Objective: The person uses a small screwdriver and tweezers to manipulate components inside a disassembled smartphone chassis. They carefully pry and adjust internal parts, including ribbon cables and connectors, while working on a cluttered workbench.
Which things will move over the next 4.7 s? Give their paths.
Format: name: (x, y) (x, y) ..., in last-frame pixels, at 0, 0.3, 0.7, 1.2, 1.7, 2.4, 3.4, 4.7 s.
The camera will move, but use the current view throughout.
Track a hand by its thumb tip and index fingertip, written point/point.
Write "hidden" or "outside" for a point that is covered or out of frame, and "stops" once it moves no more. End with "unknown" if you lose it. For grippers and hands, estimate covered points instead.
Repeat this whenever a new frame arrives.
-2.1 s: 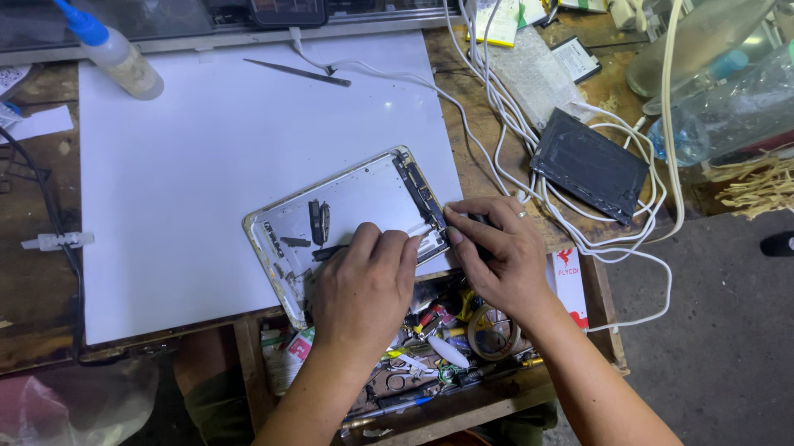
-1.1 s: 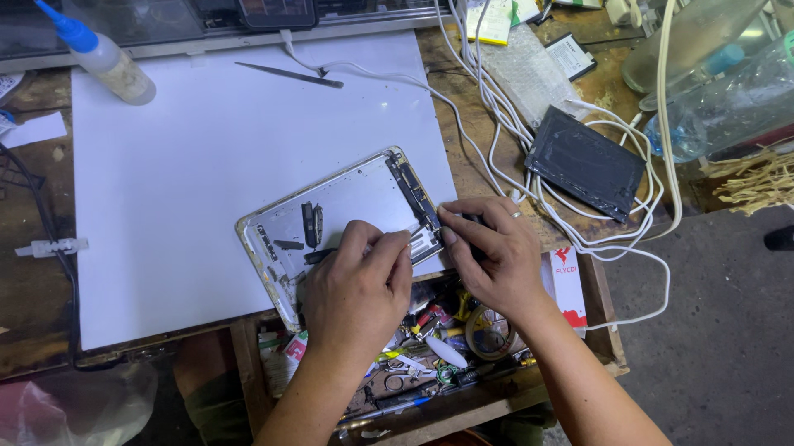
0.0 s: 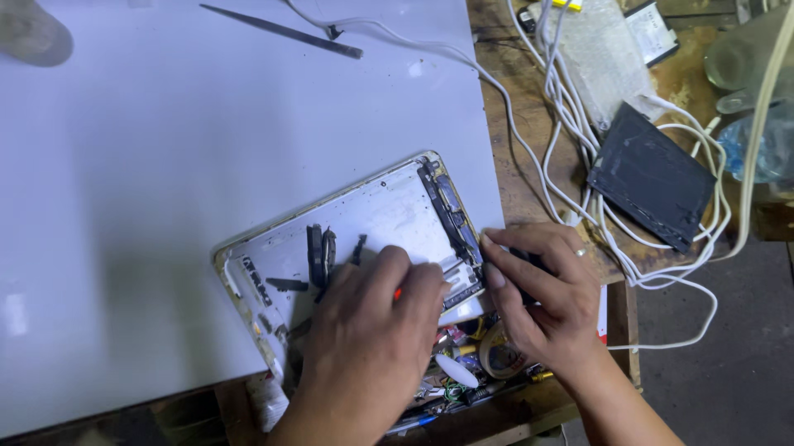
silver device chassis: (347, 263) (344, 267) (340, 275) (339, 273) (336, 267) (339, 267) (337, 268) (347, 246)
small orange screwdriver: (398, 294) (406, 314) (413, 329) (409, 329) (397, 330) (396, 325) (435, 288) (390, 281)
left hand: (436, 299)/(427, 289) (436, 316)/(430, 285) (449, 305)/(431, 291) (449, 300)/(430, 281) (441, 300)/(421, 294) (443, 300)/(425, 285) (444, 300)/(424, 281) (406, 287)/(394, 274)

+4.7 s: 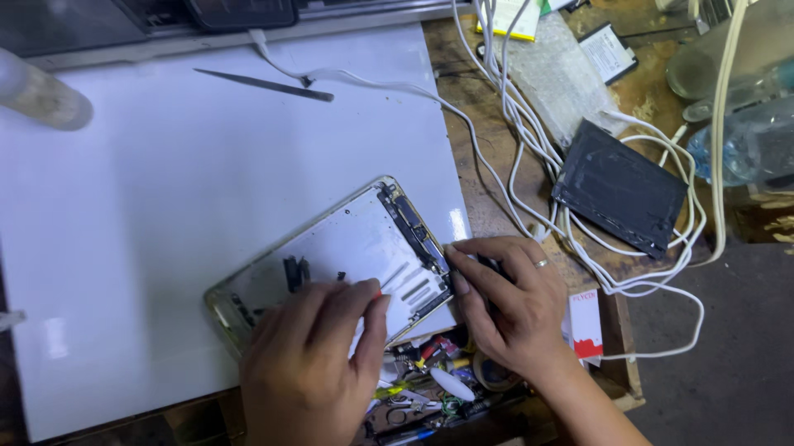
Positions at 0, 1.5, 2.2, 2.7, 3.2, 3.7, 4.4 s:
silver device chassis: (333, 266) (396, 302) (381, 263) (359, 249) (380, 229) (385, 221) (383, 231)
small orange screwdriver: (377, 297) (345, 265) stops
metal tweezers: (267, 84) (297, 117) (317, 107) (313, 96) (350, 135) (356, 143) (362, 128)
left hand: (382, 301)/(369, 289) (281, 153)/(265, 143) (344, 118)/(344, 119) (334, 112)/(337, 121) (381, 164)/(361, 159) (381, 171)/(362, 162) (388, 161)/(368, 159)
right hand: (467, 282)/(455, 256) (440, 241)/(434, 205) (414, 180)/(414, 150) (409, 168)/(404, 161) (414, 211)/(408, 153) (413, 199)/(407, 159) (419, 197)/(409, 151)

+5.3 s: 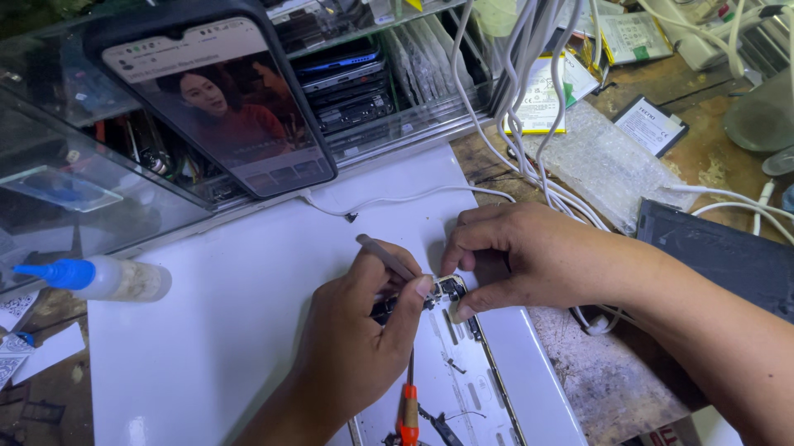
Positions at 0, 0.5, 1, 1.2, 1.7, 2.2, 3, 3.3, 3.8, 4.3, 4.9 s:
metal tweezers: (391, 261) (394, 266) (403, 279) (413, 288) (411, 288) hidden hidden hidden (361, 236) (365, 216) (336, 270)
left hand: (426, 284)/(406, 276) (424, 284)/(405, 280) (428, 293)/(413, 287) (429, 298)/(417, 287) (428, 297)/(416, 291) (426, 307)/(427, 291) (433, 303)/(429, 290) (429, 293)/(419, 283) (391, 265)/(381, 253) (386, 261)/(367, 207) (364, 255)/(372, 232)
right hand: (466, 322)/(452, 279) (465, 320)/(448, 276) (463, 319)/(452, 276) (463, 317)/(452, 278) (463, 317)/(452, 277) (466, 314)/(458, 276) (466, 306)/(459, 274) (463, 308)/(459, 274) (464, 307)/(471, 277) (462, 304)/(469, 273) (462, 279)/(461, 251)

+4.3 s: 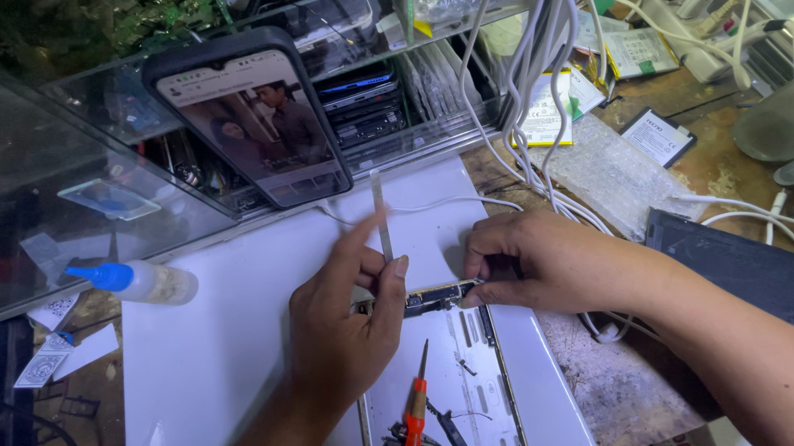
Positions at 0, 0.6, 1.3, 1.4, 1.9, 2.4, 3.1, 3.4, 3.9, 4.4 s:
silver device chassis: (437, 372) (455, 363) (460, 357) (461, 355) (461, 357) (498, 361) (510, 360) (508, 362) (496, 364) (497, 366)
metal tweezers: (382, 223) (356, 272) (361, 241) (363, 241) (368, 246) (380, 256) (445, 306) (470, 348) (435, 316) (402, 285)
left hand: (402, 265)/(384, 214) (381, 258)/(389, 237) (384, 248)/(382, 246) (387, 251)/(382, 246) (398, 266)/(380, 254) (408, 273)/(387, 263) (439, 320)/(433, 289) (442, 324)/(446, 315) (425, 296)/(414, 289) (420, 290)/(405, 285)
right hand: (473, 308)/(480, 279) (473, 285)/(472, 258) (468, 278)/(461, 257) (466, 280)/(459, 258) (464, 287)/(477, 258) (468, 280)/(471, 257) (467, 277)/(472, 256) (465, 279)/(469, 255) (467, 275)/(470, 253) (471, 276)/(471, 256)

